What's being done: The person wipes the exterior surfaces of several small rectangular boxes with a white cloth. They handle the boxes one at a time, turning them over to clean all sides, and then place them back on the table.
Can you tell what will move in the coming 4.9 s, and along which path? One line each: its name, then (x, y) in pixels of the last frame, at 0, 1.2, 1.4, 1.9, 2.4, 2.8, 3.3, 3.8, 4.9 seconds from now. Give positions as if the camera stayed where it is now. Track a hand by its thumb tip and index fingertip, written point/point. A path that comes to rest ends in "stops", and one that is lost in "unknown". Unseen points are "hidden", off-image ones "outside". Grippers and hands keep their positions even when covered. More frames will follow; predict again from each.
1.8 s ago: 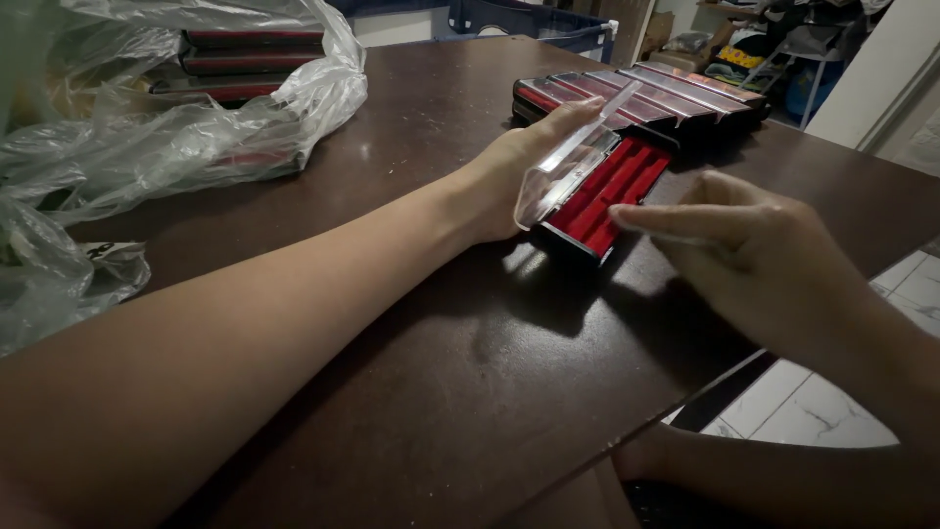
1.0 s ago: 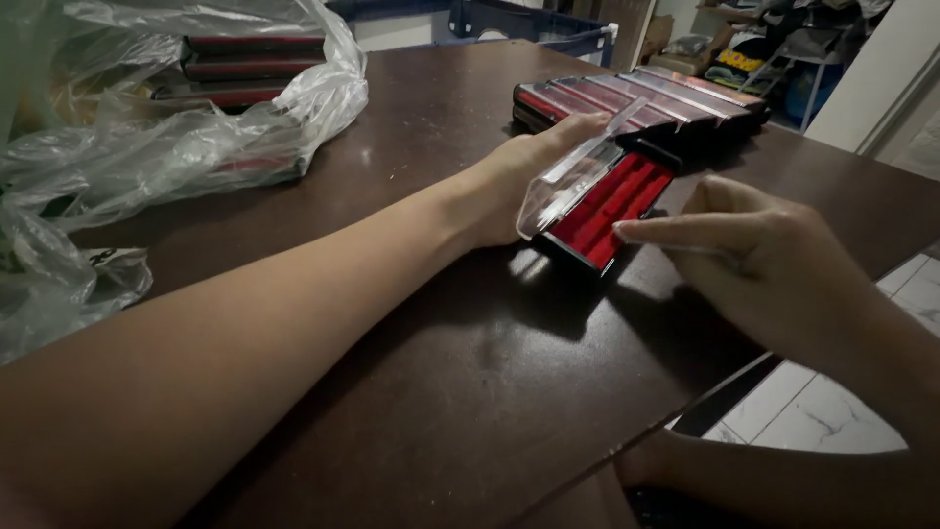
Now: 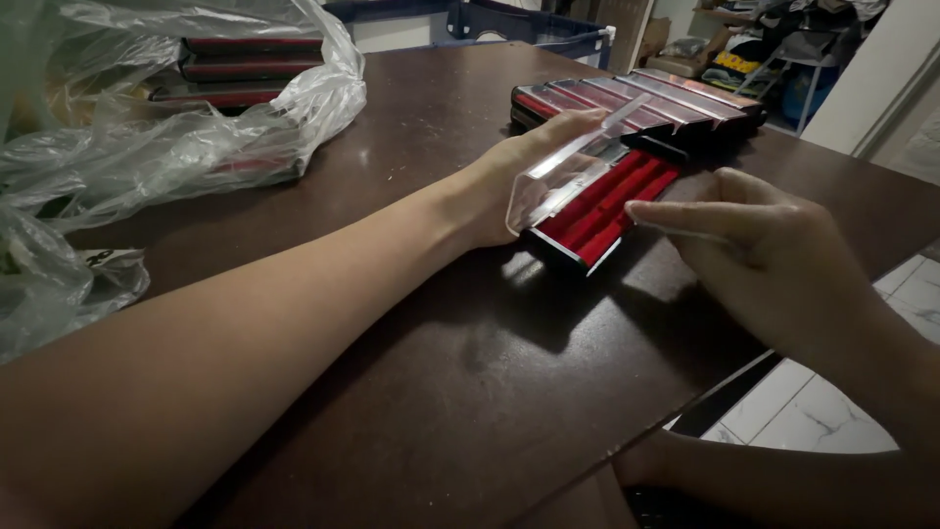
black box with red lining and clear lid: (596, 200) (589, 204) (584, 196) (576, 188) (577, 184) (591, 183) (591, 184) (583, 199) (583, 213)
small white cloth: (679, 232) hidden hidden (557, 228) (566, 220) (595, 234) (633, 231) (626, 202) (624, 195)
left hand: (584, 124)/(586, 138) (577, 127)/(598, 149) (570, 120)/(593, 131) (566, 115)/(600, 169) (568, 114)/(600, 170) (572, 110)/(588, 122) (578, 116)/(590, 143) (584, 128)/(591, 135) (582, 138)/(610, 156)
right hand: (683, 234)/(648, 220) (661, 169)/(625, 181) (668, 161)/(629, 170) (601, 234)/(541, 225) (619, 220)/(562, 225) (628, 222)/(585, 233) (666, 227)/(620, 232) (638, 203)/(608, 195) (649, 192)/(611, 189)

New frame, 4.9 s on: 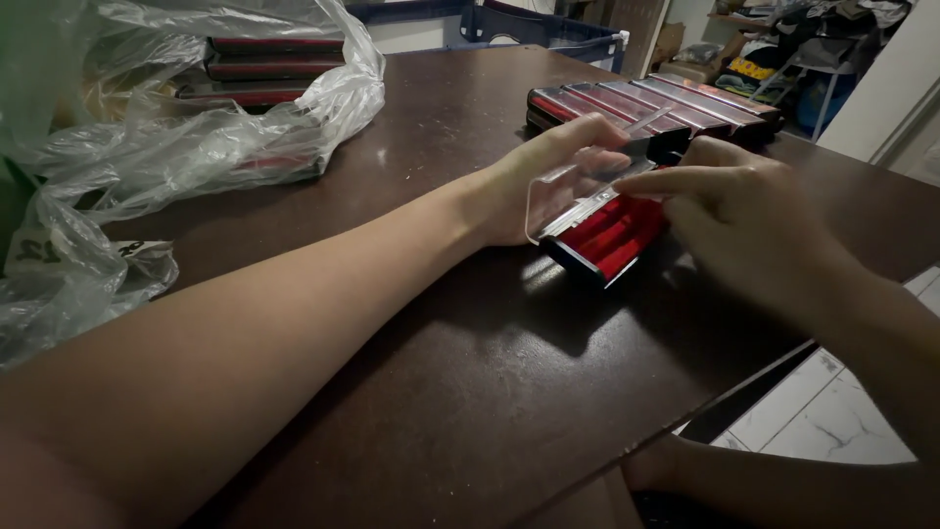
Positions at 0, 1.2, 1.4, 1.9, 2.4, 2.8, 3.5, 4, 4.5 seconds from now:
small white cloth: (646, 197) hidden hidden hidden hidden hidden hidden (688, 140) (656, 177)
left hand: (609, 140)/(634, 158) (611, 138)/(631, 167) (607, 139)/(638, 169) (614, 142)/(631, 160) (620, 140)/(642, 169) (620, 136)/(643, 171) (615, 128)/(628, 154) (618, 135)/(626, 148) (615, 122)/(637, 151)
right hand: (673, 195)/(633, 191) (666, 194)/(616, 185) (644, 208)/(598, 195) (669, 183)/(644, 175) (638, 224)/(588, 217) (623, 222)/(569, 222) (655, 178)/(600, 167) (701, 148)/(657, 135) (622, 174)/(606, 164)

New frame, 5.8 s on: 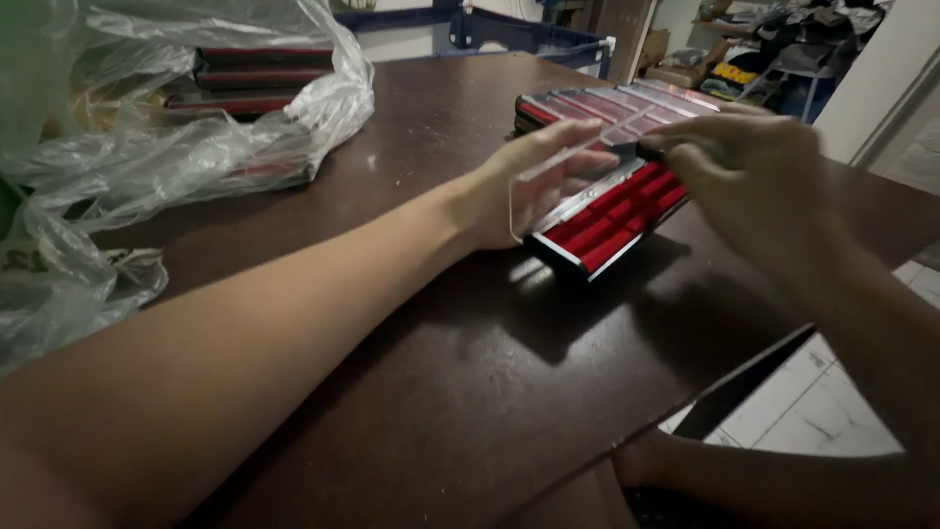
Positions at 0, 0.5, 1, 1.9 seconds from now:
small white cloth: (683, 145) (615, 178) (612, 182) (592, 205)
left hand: (597, 126)/(617, 153) (589, 125)/(624, 176) (596, 129)/(609, 167) (601, 126)/(621, 159)
right hand: (672, 143)/(659, 128) (617, 185)/(619, 179) (618, 179)/(621, 179) (610, 203)/(605, 199)

